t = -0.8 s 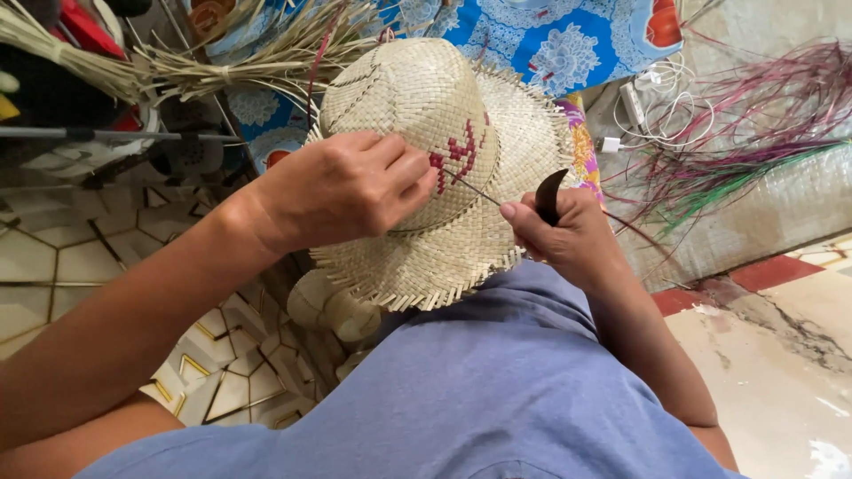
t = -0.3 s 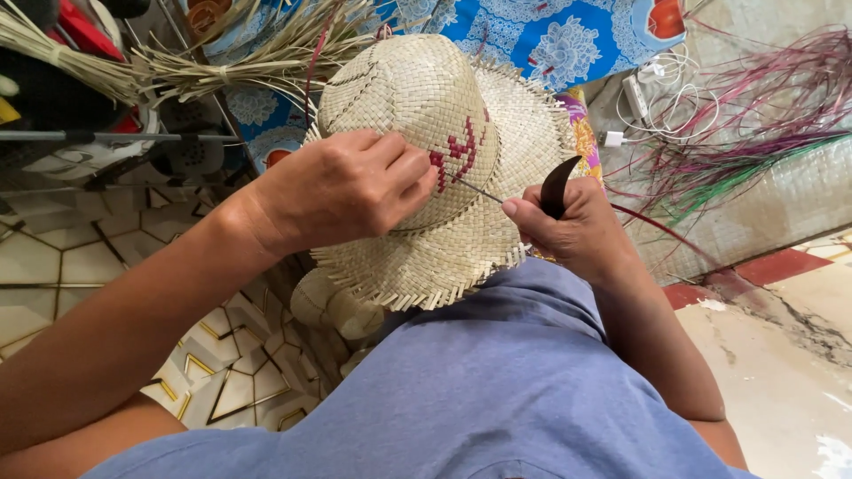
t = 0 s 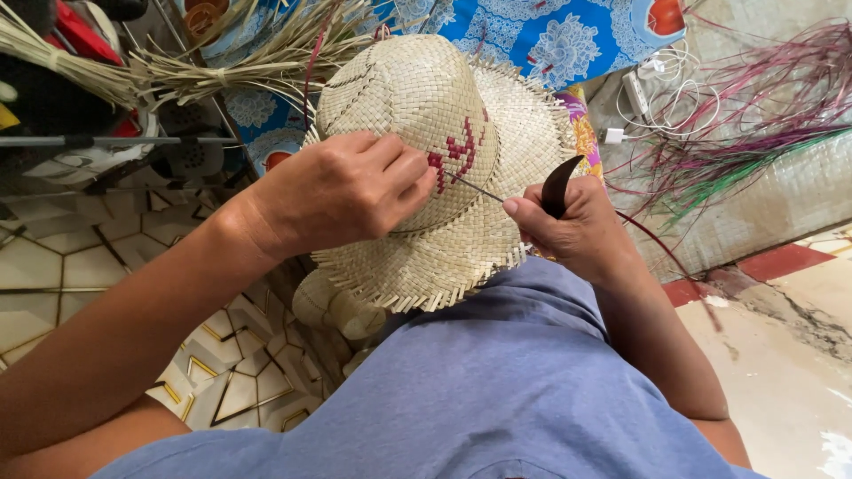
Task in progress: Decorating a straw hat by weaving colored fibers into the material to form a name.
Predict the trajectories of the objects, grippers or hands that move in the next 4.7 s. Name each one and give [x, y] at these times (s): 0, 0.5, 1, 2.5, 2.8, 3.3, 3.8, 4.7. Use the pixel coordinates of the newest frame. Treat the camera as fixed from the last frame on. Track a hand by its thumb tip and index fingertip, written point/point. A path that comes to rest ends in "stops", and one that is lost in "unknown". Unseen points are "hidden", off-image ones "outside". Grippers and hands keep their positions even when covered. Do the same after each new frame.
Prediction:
woven straw hat: [433, 165] [433, 164] [429, 164] [427, 176] [417, 168] [412, 170] [403, 162] [406, 163]
dark red fiber strip: [486, 193] [486, 192] [482, 177] [434, 176] [427, 170] [397, 175] [327, 144] [345, 155]
dark curved weaving tool: [555, 188] [556, 187] [539, 162] [472, 184] [472, 197] [465, 184] [462, 161] [472, 161]
left hand: [410, 159]/[409, 177] [411, 158]/[412, 176] [405, 163]/[412, 174] [396, 182]/[378, 164] [379, 171]/[365, 177] [371, 205]/[371, 173] [219, 89]/[208, 135] [341, 150]/[328, 158]
right hand: [506, 202]/[539, 244] [506, 204]/[540, 243] [496, 180]/[524, 211] [441, 178]/[478, 200] [443, 195]/[441, 198] [422, 180]/[453, 199] [439, 183]/[448, 192] [443, 189]/[449, 191]

